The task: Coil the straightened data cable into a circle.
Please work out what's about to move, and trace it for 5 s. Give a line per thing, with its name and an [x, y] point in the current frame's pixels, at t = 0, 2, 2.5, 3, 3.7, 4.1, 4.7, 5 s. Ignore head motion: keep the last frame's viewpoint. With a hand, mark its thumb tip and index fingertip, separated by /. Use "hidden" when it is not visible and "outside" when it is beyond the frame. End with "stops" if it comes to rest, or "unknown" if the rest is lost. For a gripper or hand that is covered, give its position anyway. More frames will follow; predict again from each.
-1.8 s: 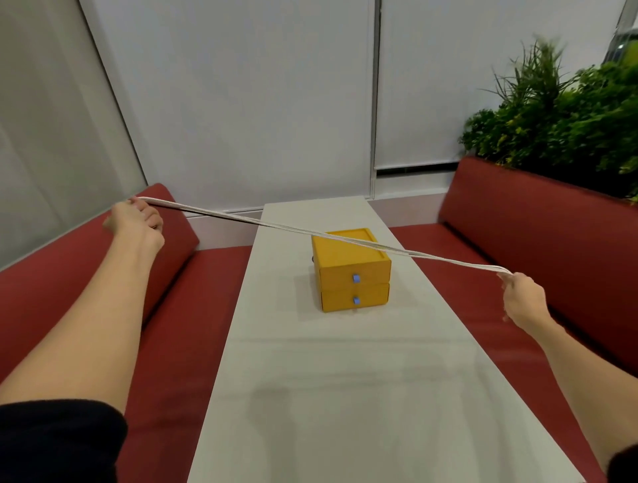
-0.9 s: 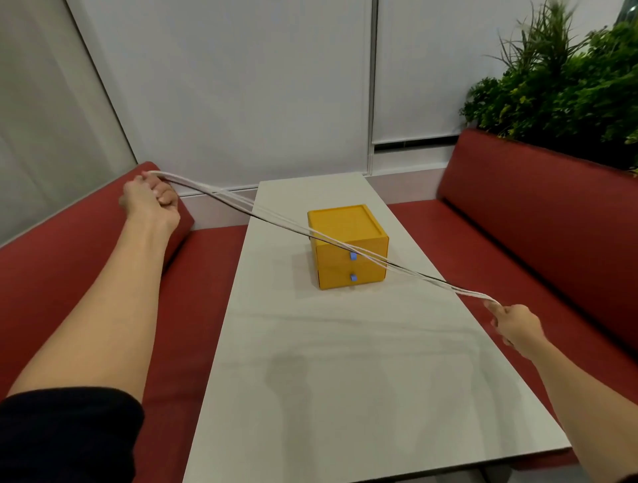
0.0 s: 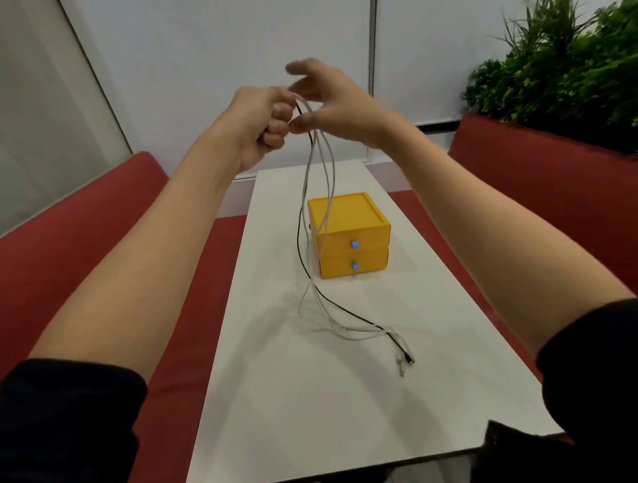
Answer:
bundle of white and black data cables: [309, 239] [297, 222] [315, 227] [300, 242] [311, 232] [330, 211] [309, 196] [309, 186]
right hand: [290, 126]/[290, 78] [517, 272]/[507, 261] [536, 284]/[533, 272] [468, 268]/[466, 293] [339, 141]/[354, 101] [295, 121]/[288, 142] [318, 191]/[321, 207] [312, 172]/[320, 187]

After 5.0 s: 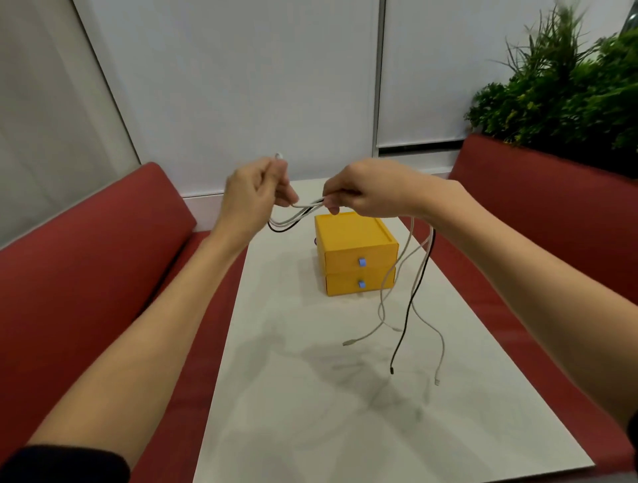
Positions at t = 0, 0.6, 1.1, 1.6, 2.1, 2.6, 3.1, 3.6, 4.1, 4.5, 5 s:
bundle of white and black data cables: [324, 207] [348, 226] [364, 243] [360, 246] [366, 264] [363, 261] [361, 266] [368, 268] [366, 267] [362, 272] [355, 287]
left hand: [281, 158]/[287, 184] [330, 209]/[328, 214] [335, 221]/[341, 232] [338, 210]/[337, 229] [342, 227]/[330, 249] [353, 248]/[363, 246] [351, 257]/[348, 260] [359, 258]/[346, 253] [351, 251]/[347, 230] [350, 259]/[355, 240] [336, 263]/[340, 256]
right hand: [328, 194]/[335, 209] [353, 190]/[348, 209] [347, 207]/[355, 227] [354, 205]/[350, 232] [346, 229]/[362, 244] [347, 218]/[352, 239] [330, 232]/[351, 251] [349, 230]/[361, 245] [346, 231]/[356, 243] [340, 237]/[348, 247] [332, 254]/[340, 263]

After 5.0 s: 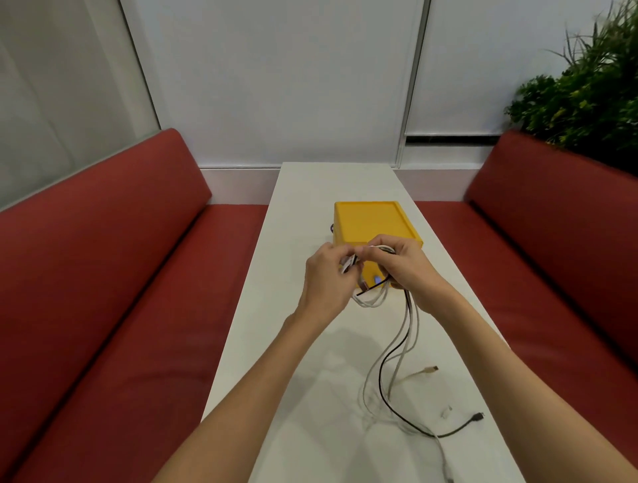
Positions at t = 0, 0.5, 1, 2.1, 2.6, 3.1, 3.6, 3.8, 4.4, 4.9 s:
bundle of white and black data cables: [377, 287] [371, 298] [370, 302] [356, 275] [352, 280] [346, 280] [367, 286] [370, 291] [365, 306] [352, 314]
left hand: [359, 258]/[363, 251] [358, 296]/[354, 295] [356, 308]/[344, 293] [336, 241]/[330, 269] [340, 240]/[341, 260] [344, 238]/[339, 261] [366, 240]/[364, 266] [370, 246]/[370, 273] [360, 265]/[374, 294] [334, 271]/[353, 292]
right hand: [356, 248]/[364, 259] [351, 268]/[356, 275] [345, 279]/[347, 285] [357, 260]/[359, 269] [354, 249]/[350, 267] [371, 257]/[368, 261] [391, 268]/[375, 274] [384, 294]/[377, 285] [380, 293]/[374, 275] [358, 302]/[349, 315]

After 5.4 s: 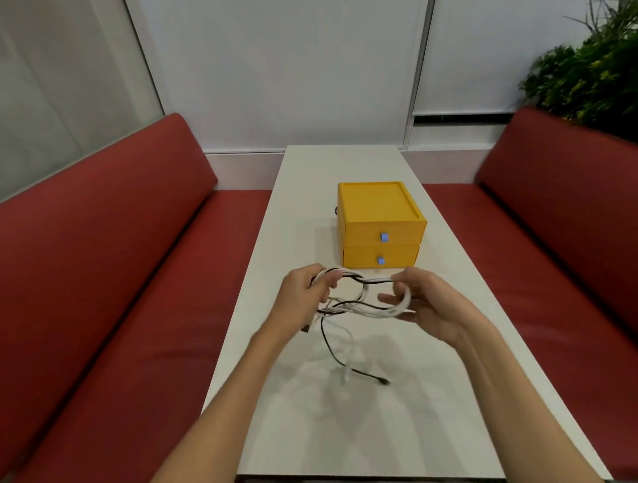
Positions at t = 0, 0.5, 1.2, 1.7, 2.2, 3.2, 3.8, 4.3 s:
bundle of white and black data cables: [354, 297] [353, 266] [347, 222] [342, 244] [346, 241] [347, 244] [342, 260] [346, 260]
left hand: [339, 267]/[334, 290] [325, 230]/[319, 252] [319, 175]/[337, 199] [323, 210]/[326, 233] [339, 226]/[333, 255] [321, 216]/[336, 230] [321, 227]/[327, 251] [311, 225]/[324, 249]
right hand: [389, 281]/[395, 286] [434, 255]/[451, 270] [371, 249]/[364, 233] [354, 227]/[349, 233] [360, 215]/[352, 225] [360, 218]/[353, 228] [353, 239]/[345, 249] [366, 267]/[360, 277]

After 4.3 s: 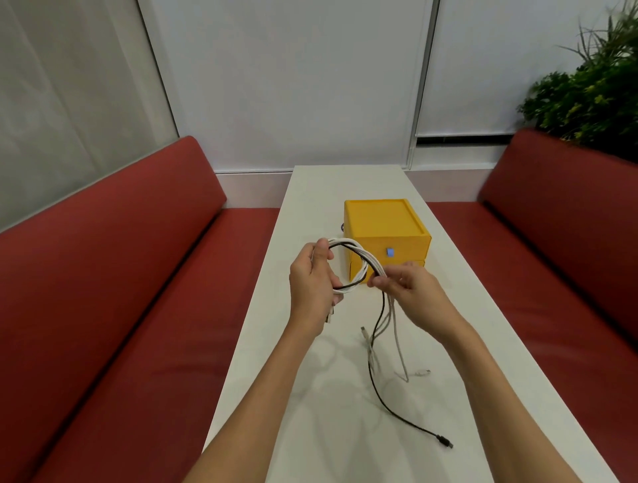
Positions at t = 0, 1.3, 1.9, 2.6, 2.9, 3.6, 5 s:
bundle of white and black data cables: [354, 271] [386, 292] [379, 295] [351, 287] [334, 259] [351, 240] [360, 264]
left hand: [322, 237]/[333, 260] [377, 287]/[384, 294] [366, 279]/[374, 303] [324, 244]/[329, 265] [307, 224]/[315, 245] [332, 210]/[343, 227] [350, 261]/[366, 280]
right hand: [373, 277]/[367, 287] [398, 284]/[408, 268] [371, 285]/[361, 318] [378, 334]/[397, 355] [380, 344]/[392, 371] [348, 240]/[354, 238] [374, 279]/[364, 260]

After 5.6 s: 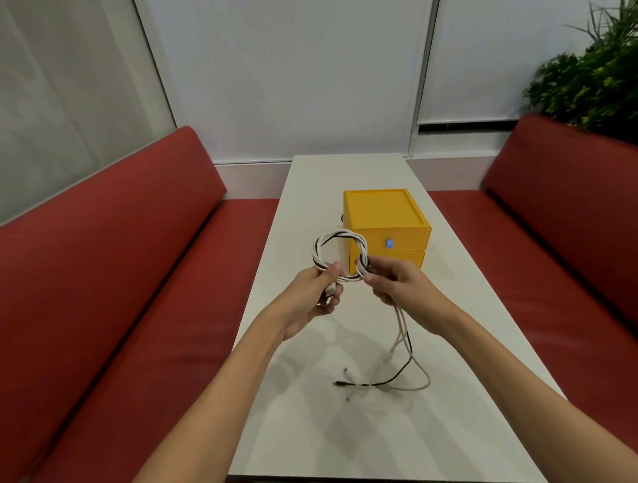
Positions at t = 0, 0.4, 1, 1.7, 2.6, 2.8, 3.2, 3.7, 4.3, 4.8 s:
bundle of white and black data cables: [344, 261] [337, 284] [328, 277] [332, 257] [337, 272] [331, 271] [339, 270] [343, 282] [339, 289] [346, 281]
left hand: [342, 263]/[344, 278] [339, 237]/[337, 243] [331, 237]/[332, 256] [318, 213]/[331, 226] [340, 238]/[344, 253] [340, 240]/[341, 251] [341, 240]/[344, 249] [344, 253]/[346, 271] [335, 255]/[344, 270] [326, 242]/[343, 257]
right hand: [365, 276]/[351, 268] [360, 277]/[347, 276] [374, 268]/[369, 284] [337, 276]/[331, 287] [352, 274]/[337, 285] [350, 274]/[332, 275] [353, 280]/[340, 280] [354, 289]/[342, 283] [349, 284]/[369, 267] [372, 265]/[369, 275]

